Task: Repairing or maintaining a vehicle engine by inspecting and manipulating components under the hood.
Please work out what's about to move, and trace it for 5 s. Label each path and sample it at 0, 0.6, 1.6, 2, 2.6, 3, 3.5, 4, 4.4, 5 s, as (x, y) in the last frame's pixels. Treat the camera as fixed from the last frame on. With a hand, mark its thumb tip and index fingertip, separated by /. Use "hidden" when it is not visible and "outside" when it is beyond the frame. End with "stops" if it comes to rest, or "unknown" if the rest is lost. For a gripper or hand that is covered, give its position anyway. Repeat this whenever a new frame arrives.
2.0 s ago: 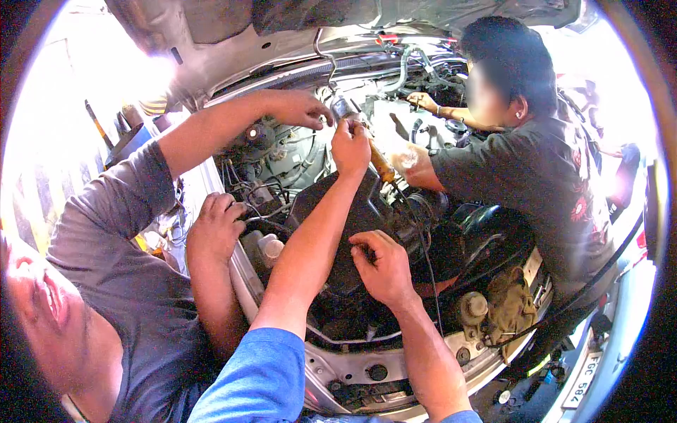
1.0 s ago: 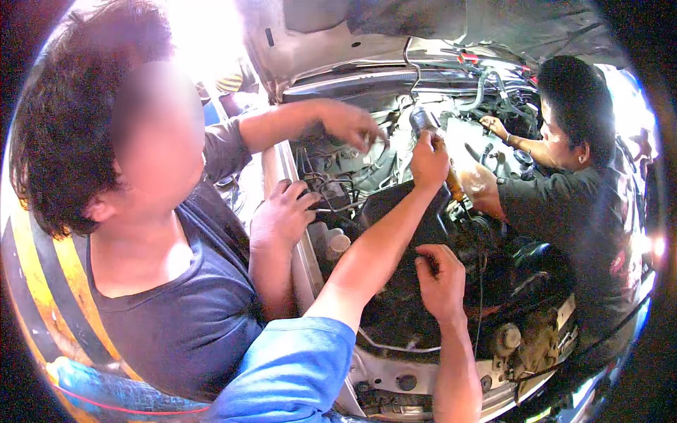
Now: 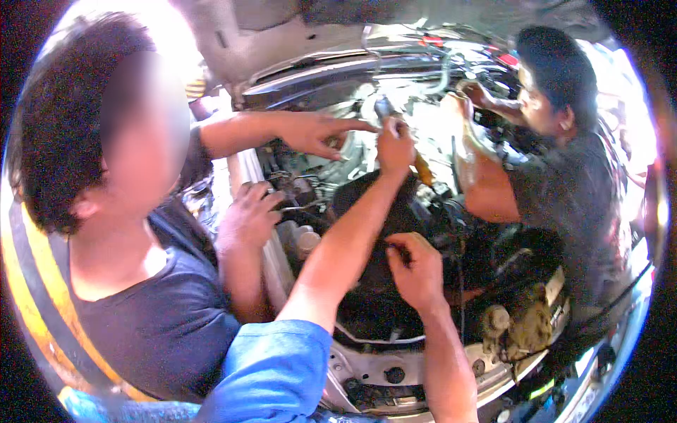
left hand: (404, 125)/(402, 123) (400, 126)/(397, 124) (401, 127)/(400, 124) (401, 126)/(399, 125) (401, 127)/(398, 124) (403, 126)/(400, 123) (402, 126)/(398, 123) (403, 129)/(401, 122) (390, 125)/(389, 122) (390, 125)/(390, 122)

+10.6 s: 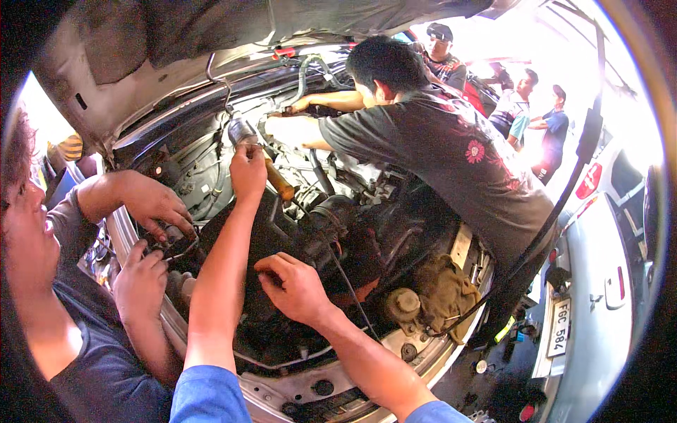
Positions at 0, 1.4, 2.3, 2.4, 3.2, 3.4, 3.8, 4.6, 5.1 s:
right hand: (264, 276)/(260, 267) (265, 275)/(262, 265) (265, 275)/(261, 266) (264, 275)/(261, 266) (261, 278)/(260, 267) (261, 279)/(260, 267) (258, 277)/(260, 268) (274, 343)/(275, 325) (490, 302)/(488, 301)

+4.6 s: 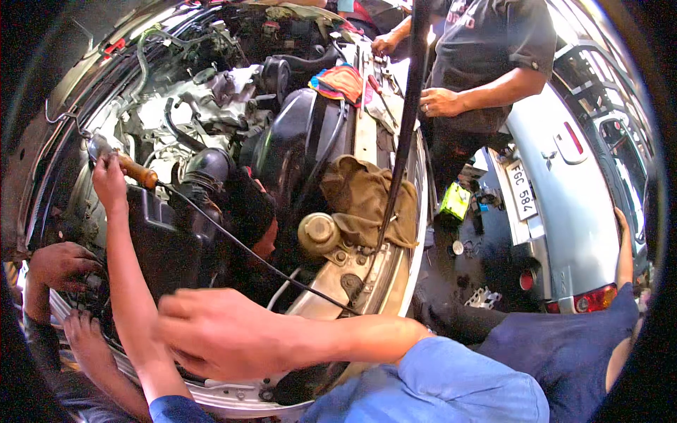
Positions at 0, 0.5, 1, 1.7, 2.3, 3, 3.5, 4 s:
right hand: (184, 353)/(172, 334) (425, 191)/(423, 190) (389, 162)/(400, 163) (393, 163)/(402, 164) (394, 169)/(395, 167) (398, 224)/(399, 210) (409, 217)/(403, 208) (413, 189)/(404, 174)

